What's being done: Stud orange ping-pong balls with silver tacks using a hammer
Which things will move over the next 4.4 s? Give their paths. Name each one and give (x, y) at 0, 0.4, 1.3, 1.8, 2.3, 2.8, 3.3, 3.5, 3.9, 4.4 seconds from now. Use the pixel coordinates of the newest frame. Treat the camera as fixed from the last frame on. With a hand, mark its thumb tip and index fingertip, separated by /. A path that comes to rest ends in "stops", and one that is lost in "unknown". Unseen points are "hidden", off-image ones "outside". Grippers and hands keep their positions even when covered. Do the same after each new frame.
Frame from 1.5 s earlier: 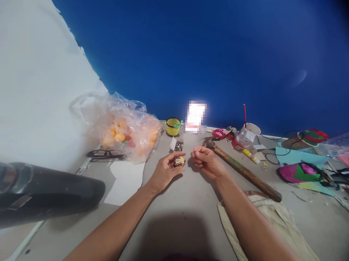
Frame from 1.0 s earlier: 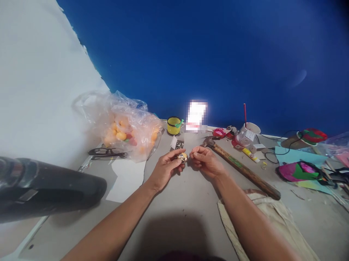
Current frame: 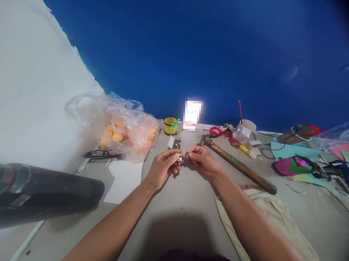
left hand: (180, 156)/(181, 153) (183, 161)/(181, 151) (184, 163)/(181, 152) (183, 163)/(181, 150) (183, 164)/(183, 152) (181, 163)/(182, 153) (183, 163)/(182, 154) (184, 165)/(183, 155) (185, 168)/(184, 157) (182, 161)/(180, 155)
right hand: (189, 155)/(189, 156) (188, 156)/(188, 157) (187, 156)/(188, 157) (184, 159)/(184, 159) (183, 160)/(184, 159) (182, 161)/(184, 159) (183, 159)/(184, 161) (183, 162)/(185, 162) (185, 164)/(185, 163) (182, 160)/(183, 161)

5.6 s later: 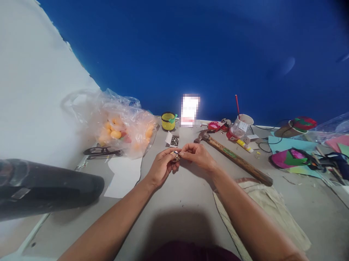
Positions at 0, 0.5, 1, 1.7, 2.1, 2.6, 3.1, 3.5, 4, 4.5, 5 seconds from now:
tack-studded orange ping-pong ball: (176, 157) (173, 157) (171, 155) (171, 156) (172, 156) (171, 154) (172, 155) (170, 152) stops
wooden-handled claw hammer: (230, 155) (229, 155) (223, 149) (210, 150) (210, 149) (213, 149) (212, 149) (213, 148) (209, 152) (209, 150) (210, 149)
left hand: (178, 154)/(181, 152) (173, 149)/(179, 151) (180, 158)/(177, 150) (178, 159)/(177, 155) (178, 160)/(178, 155) (177, 161)/(176, 146) (173, 160)/(175, 143) (171, 161)/(173, 142) (174, 159)/(174, 155) (175, 158)/(174, 157) (176, 157)/(175, 154)
right hand: (178, 154)/(182, 157) (208, 142)/(212, 137) (204, 141)/(206, 135) (190, 145)/(189, 144) (191, 144)/(191, 144) (192, 143)/(192, 139) (191, 144)/(190, 141) (193, 142)/(193, 140) (188, 146)/(188, 147) stops

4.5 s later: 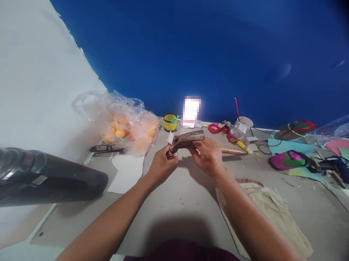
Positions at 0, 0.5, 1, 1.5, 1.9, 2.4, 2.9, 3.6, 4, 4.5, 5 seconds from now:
wooden-handled claw hammer: (208, 149) (209, 148) (208, 149) (209, 148) (224, 155) (222, 159) (223, 162) stops
left hand: (176, 158)/(175, 156) (177, 156)/(176, 154) (175, 158)/(176, 154) (174, 158)/(175, 153) (179, 154)/(176, 154) (179, 152)/(175, 157) (177, 156)/(177, 159) (175, 153)/(175, 147) stops
right hand: (189, 146)/(189, 148) (190, 145)/(191, 147) (190, 146)/(190, 147) (191, 144)/(192, 145) (199, 147)/(198, 140) (198, 148)/(199, 145) (175, 142)/(176, 142) (177, 140)/(179, 138) (177, 141)/(176, 142) stops

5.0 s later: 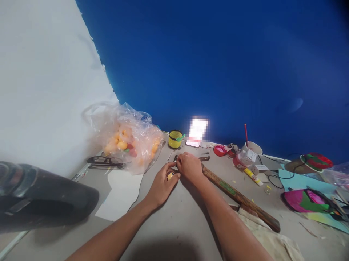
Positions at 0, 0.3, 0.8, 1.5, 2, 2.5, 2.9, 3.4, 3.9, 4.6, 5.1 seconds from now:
tack-studded orange ping-pong ball: (171, 174) (171, 174) (171, 174) (171, 174) (173, 176) (175, 179) stops
left hand: (179, 173)/(178, 166) (179, 173)/(178, 166) (179, 174)/(179, 167) (179, 174)/(179, 166) (182, 176)/(181, 177) (182, 185)/(183, 178) (183, 184)/(183, 181) (182, 186)/(183, 182) (182, 185)/(183, 178) (185, 184)/(184, 175) (184, 186)/(183, 174)
right hand: (178, 160)/(179, 163) (178, 159)/(179, 161) (178, 160)/(179, 162) (177, 158)/(176, 161) (175, 153)/(177, 155) (188, 172)/(188, 175) (182, 181)/(183, 181) (182, 183)/(183, 183) (185, 180)/(185, 182) (187, 180)/(187, 181) (184, 183)/(185, 183)

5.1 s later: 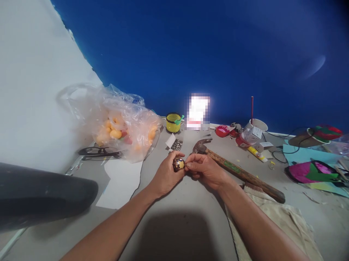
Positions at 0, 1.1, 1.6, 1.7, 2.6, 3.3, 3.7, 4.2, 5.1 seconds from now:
left hand: (186, 169)/(185, 158) (189, 169)/(182, 163) (189, 169)/(187, 165) (189, 169)/(186, 166) (186, 169)/(185, 168) (182, 171)/(183, 168) (182, 173)/(183, 170) (184, 175)/(186, 172) (188, 173)/(186, 168)
right hand: (186, 165)/(188, 166) (188, 165)/(189, 166) (185, 169)/(187, 168) (185, 169)/(187, 168) (182, 171)/(185, 171) (184, 168)/(184, 173) (182, 168)/(183, 174) (183, 169)/(182, 176) (189, 154)/(193, 164)

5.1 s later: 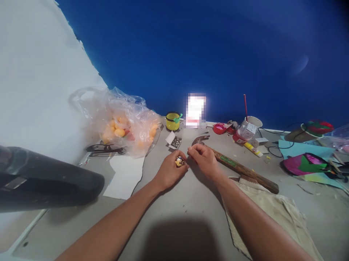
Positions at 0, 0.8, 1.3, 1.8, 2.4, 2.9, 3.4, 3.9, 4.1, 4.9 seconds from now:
tack-studded orange ping-pong ball: (179, 161) (179, 157) stops
wooden-handled claw hammer: (230, 163) (229, 164) (227, 158) (223, 155) (222, 156) (221, 154) (223, 157) (218, 157) (222, 154) (219, 157)
left hand: (187, 167)/(185, 162) (178, 151)/(185, 151) (184, 158)/(183, 148) (185, 161)/(183, 154) stops
right hand: (187, 148)/(191, 158) (199, 150)/(203, 144) (202, 145)/(204, 140) (197, 144)/(197, 142) (198, 144)/(198, 142) (199, 143)/(198, 141) (198, 144)/(199, 140) (196, 145)/(196, 141) (198, 143)/(199, 139) (196, 145)/(195, 143)

